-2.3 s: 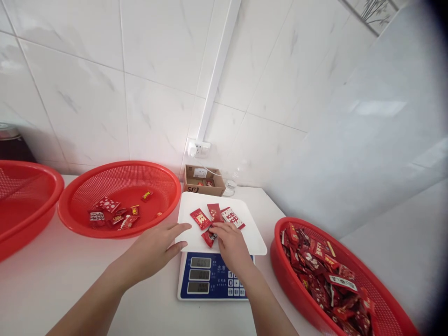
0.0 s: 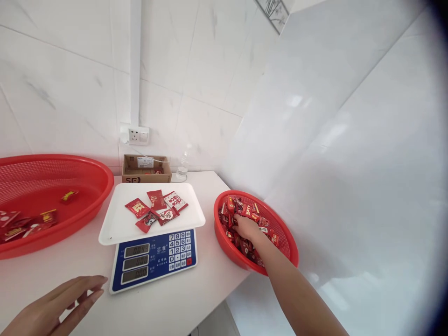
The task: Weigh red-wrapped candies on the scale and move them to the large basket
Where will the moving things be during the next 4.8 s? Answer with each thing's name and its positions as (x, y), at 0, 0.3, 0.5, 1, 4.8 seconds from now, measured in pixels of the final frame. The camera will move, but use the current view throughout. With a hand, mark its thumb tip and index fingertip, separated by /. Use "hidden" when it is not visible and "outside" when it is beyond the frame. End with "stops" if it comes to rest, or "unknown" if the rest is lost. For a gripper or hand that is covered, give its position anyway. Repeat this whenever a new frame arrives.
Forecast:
small red and gold candy: hidden (235, 211) (188, 203) (157, 208) (157, 208)
right hand: (235, 226)/(232, 221) (233, 212)/(231, 210) (191, 204)/(187, 201) (212, 225)/(213, 216) unknown

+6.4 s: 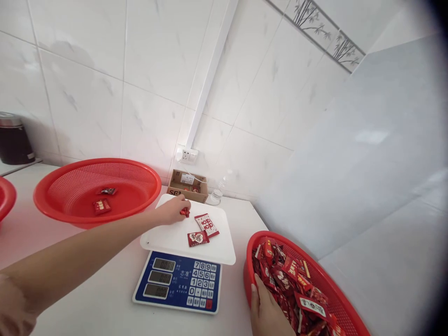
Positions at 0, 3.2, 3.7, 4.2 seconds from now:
plain red candy packet: (185, 212) hidden (112, 190) (112, 190)
right hand: (255, 288)/(254, 276) (266, 311)/(257, 281) (279, 283)/(277, 282) (238, 233)/(234, 233)

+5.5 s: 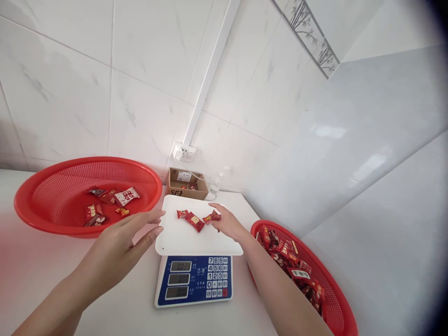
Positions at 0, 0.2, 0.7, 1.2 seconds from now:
dark red candy packet: (212, 217) (213, 219) (214, 223) (216, 226)
right hand: (211, 224)/(208, 205) (211, 225)/(209, 209) (197, 225)/(199, 212) (178, 228)/(181, 212)

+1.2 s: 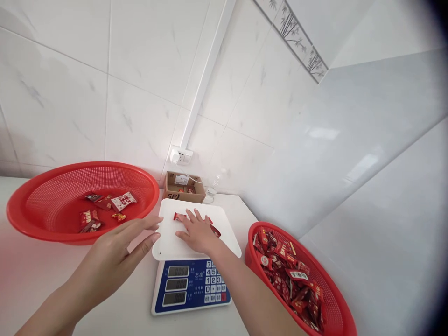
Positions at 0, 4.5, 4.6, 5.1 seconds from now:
red packet with white dots: hidden (261, 246) (241, 236) (209, 220)
red patterned candy: hidden (278, 237) (262, 227) (222, 209)
right hand: (176, 232)/(178, 216) (265, 236)/(264, 231) (246, 226)/(246, 223) (213, 210)/(214, 205)

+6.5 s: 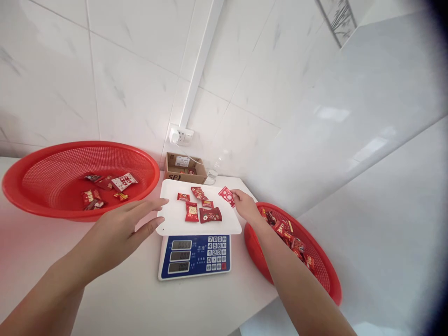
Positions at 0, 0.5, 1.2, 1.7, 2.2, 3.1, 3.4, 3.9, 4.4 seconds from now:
red candy packet with yellow label: (192, 212) (192, 212) (192, 212) (192, 212) (192, 212) (201, 199) (214, 197) (214, 200) (271, 225)
red packet with white dots: (227, 195) (215, 200) stops
right hand: (234, 195)/(226, 193) (230, 197)/(225, 189) (235, 216)/(228, 209) (228, 211)/(221, 204) (210, 215)/(204, 207) (204, 202)/(198, 197) (217, 200)/(211, 193) (217, 204)/(211, 196) (269, 225)/(266, 217)

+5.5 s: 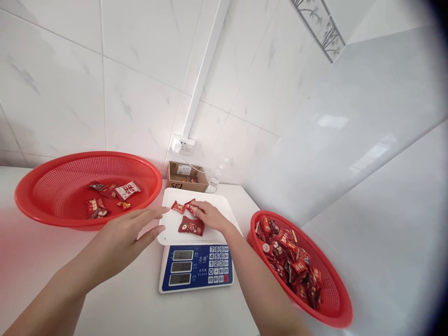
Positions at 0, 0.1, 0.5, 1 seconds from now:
small red candy: (178, 207) (178, 207) (181, 207) (190, 210)
left hand: (162, 225)/(166, 212) (163, 226)/(168, 212) (162, 227)/(167, 212) (169, 235)/(175, 217)

